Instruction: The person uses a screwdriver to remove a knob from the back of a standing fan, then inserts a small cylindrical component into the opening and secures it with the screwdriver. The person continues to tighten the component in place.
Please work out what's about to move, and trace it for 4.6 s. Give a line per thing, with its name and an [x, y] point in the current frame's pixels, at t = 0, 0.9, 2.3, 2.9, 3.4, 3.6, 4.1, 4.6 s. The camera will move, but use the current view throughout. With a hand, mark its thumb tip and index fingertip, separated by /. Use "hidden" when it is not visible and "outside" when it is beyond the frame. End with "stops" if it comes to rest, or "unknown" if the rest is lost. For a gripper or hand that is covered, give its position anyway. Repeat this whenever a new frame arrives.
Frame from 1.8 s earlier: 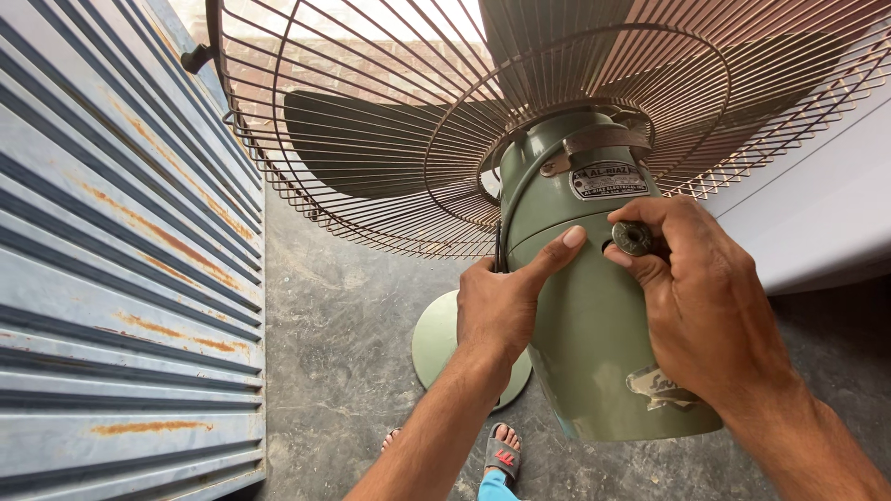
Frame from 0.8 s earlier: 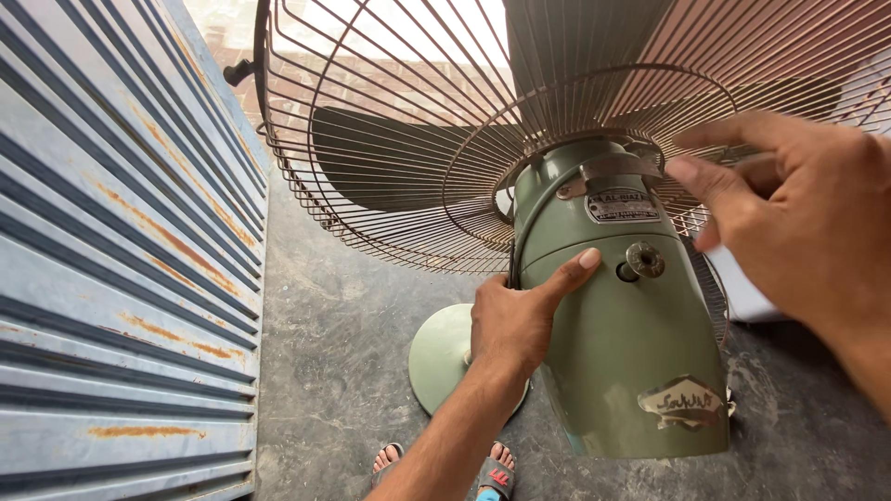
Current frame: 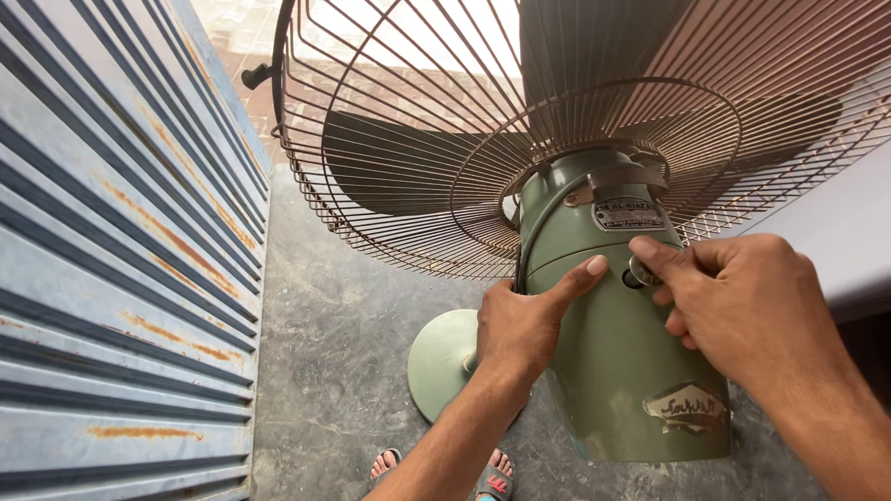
black-handled screwdriver: hidden hidden hidden hidden hidden hidden [466, 268] outside
round ribbed fan knob: [643, 269] [651, 263] [660, 268] stops
left hand: [600, 268]/[564, 298] [606, 265]/[561, 291] [612, 269]/[561, 298] [616, 274]/[558, 303] [620, 276]/[568, 301] [616, 275]/[561, 304] [466, 265]/[485, 285] outside
right hand: [652, 263]/[682, 303] [643, 275]/[644, 234] [769, 248]/[754, 232] [716, 280]/[736, 216] [657, 276]/[673, 268] [647, 275]/[673, 289] [810, 421]/[824, 415] outside

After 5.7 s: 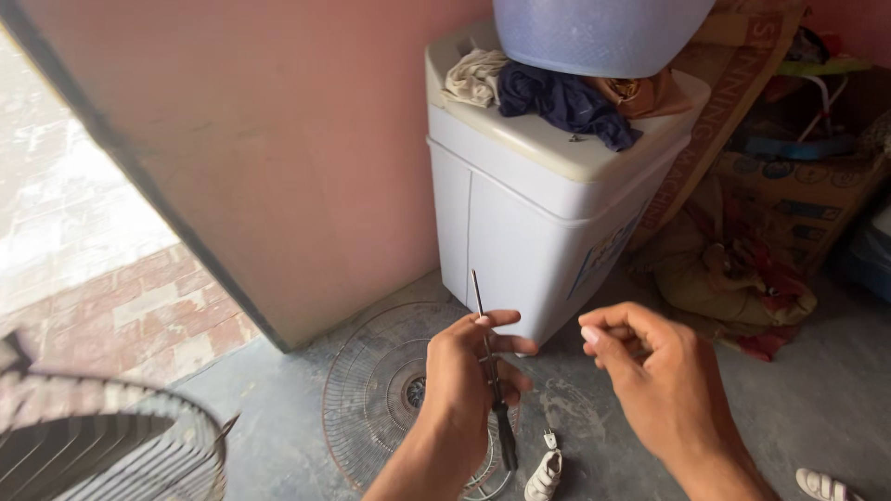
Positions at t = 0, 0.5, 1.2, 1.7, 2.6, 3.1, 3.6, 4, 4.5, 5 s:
black-handled screwdriver: [494, 376] [547, 227] [539, 228] [516, 283] outside outside outside hidden hidden hidden
small dark screw: [575, 138] [575, 138] hidden hidden hidden hidden hidden hidden hidden outside
left hand: [480, 326]/[514, 321] [527, 197]/[540, 194] [509, 206]/[517, 205] [481, 263]/[486, 257] outside outside outside outside outside outside
right hand: [584, 331]/[584, 330] [585, 149]/[583, 144] [520, 158]/[518, 160] [512, 171]/[510, 174] outside outside outside outside outside outside

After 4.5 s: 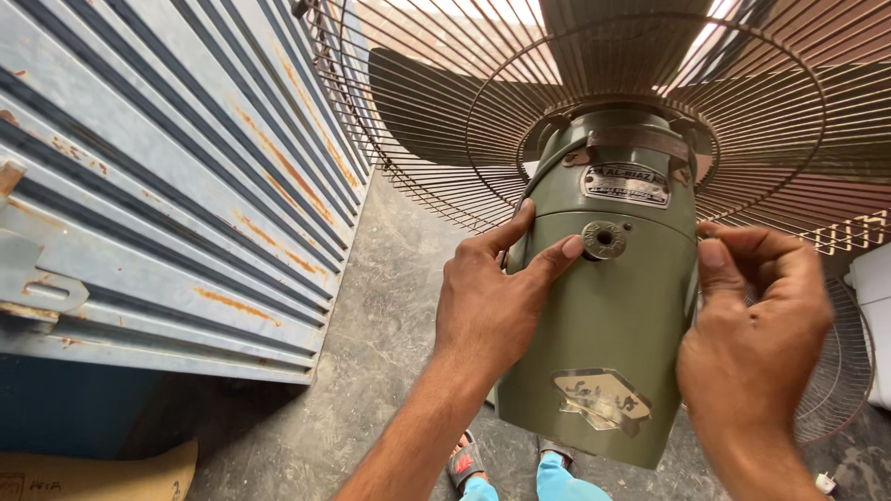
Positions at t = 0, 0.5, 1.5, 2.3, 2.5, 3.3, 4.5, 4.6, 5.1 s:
black-handled screwdriver: hidden hidden hidden [501, 258] [502, 210] [612, 243] outside outside outside
small dark screw: hidden [632, 224] [627, 219] [630, 224] [630, 220] [725, 143] [652, 195] [656, 194] [659, 220]
left hand: [585, 245]/[526, 210] [588, 242]/[527, 207] [584, 246]/[523, 216] [566, 246]/[525, 217] [544, 215]/[542, 195] [663, 85]/[680, 121] [641, 186]/[648, 183] [655, 184]/[652, 176] [650, 224]/[663, 213]
right hand: [706, 233]/[718, 236] [653, 224]/[649, 205] [648, 228]/[647, 215] [646, 234]/[653, 217] [652, 230]/[652, 219] [758, 159]/[813, 69] outside outside outside

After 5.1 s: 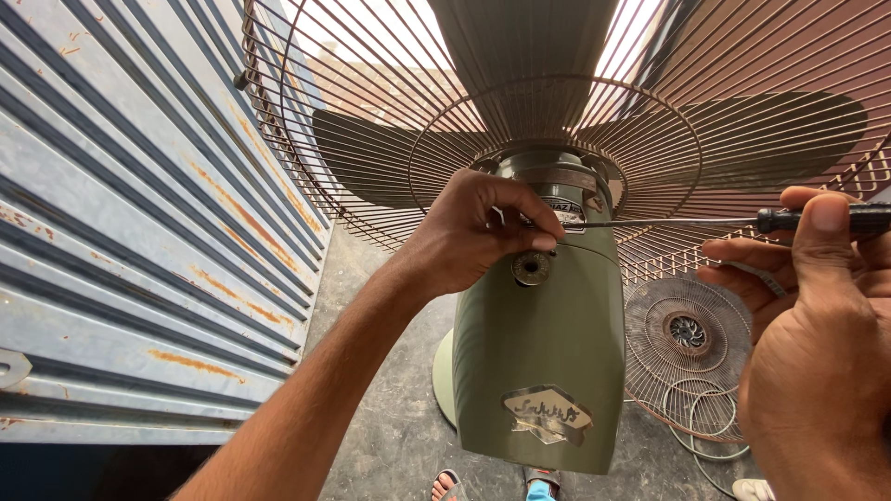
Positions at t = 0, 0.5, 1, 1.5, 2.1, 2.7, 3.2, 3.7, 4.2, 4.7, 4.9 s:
black-handled screwdriver: [745, 221] [749, 222] [757, 212] [757, 195] [714, 152] [675, 125] [697, 131] [694, 134] [678, 136] [693, 129] [693, 109]
right hand: [831, 205]/[792, 206] [838, 207]/[796, 210] [867, 209]/[814, 207] [861, 164]/[803, 174] [744, 117]/[745, 107] [679, 111]/[709, 43] [723, 108]/[753, 54] [715, 112]/[743, 50] [696, 117]/[722, 51] [679, 113]/[721, 66] [659, 119]/[712, 65]

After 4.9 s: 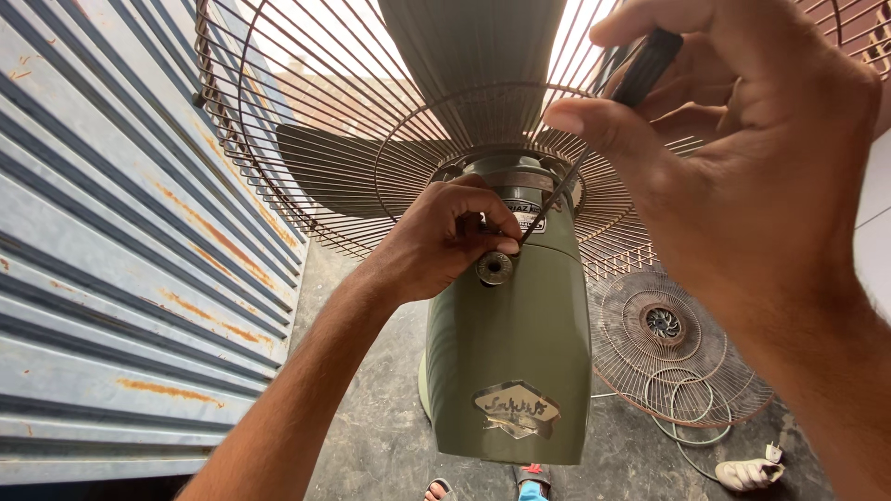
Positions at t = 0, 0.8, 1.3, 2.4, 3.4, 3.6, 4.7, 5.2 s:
black-handled screwdriver: [613, 111] [580, 117] [567, 131] [578, 136] [695, 375] [651, 463] [599, 431] [596, 427]
small dark screw: [519, 245] [514, 244] [512, 242] [512, 236] [486, 225] [474, 233] [417, 274] [421, 270]
left hand: [518, 250]/[515, 244] [510, 249]/[514, 239] [507, 248]/[512, 234] [503, 245]/[511, 234] [484, 232]/[481, 218] [412, 254]/[414, 247] [418, 282]/[420, 281] [419, 277]/[422, 277]
right hand: [584, 122]/[622, 70] [600, 77]/[598, 76] [565, 76]/[566, 71] [581, 102]/[594, 100] [660, 226]/[646, 254] [583, 299]/[579, 353] [568, 301]/[562, 375] [571, 296]/[555, 369]

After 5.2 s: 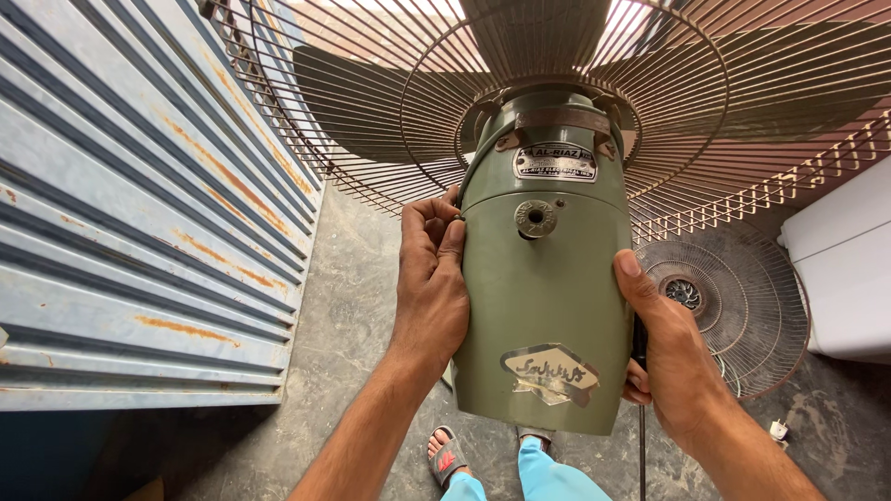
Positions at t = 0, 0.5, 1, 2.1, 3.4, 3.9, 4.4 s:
black-handled screwdriver: [642, 404] [643, 410] [646, 417] [647, 414] [664, 440] [874, 94] [811, 60]
small dark screw: [462, 216] [510, 209] [571, 201] stops
left hand: [460, 222]/[463, 224] [485, 154]/[495, 140] [567, 190]/[574, 189] [572, 198]/[575, 197] [564, 205]/[571, 200] stops
right hand: [636, 261]/[598, 338] [634, 258]/[609, 348] [637, 260]/[609, 345] [640, 261]/[601, 344] [659, 262]/[616, 312] outside/[887, 20] outside

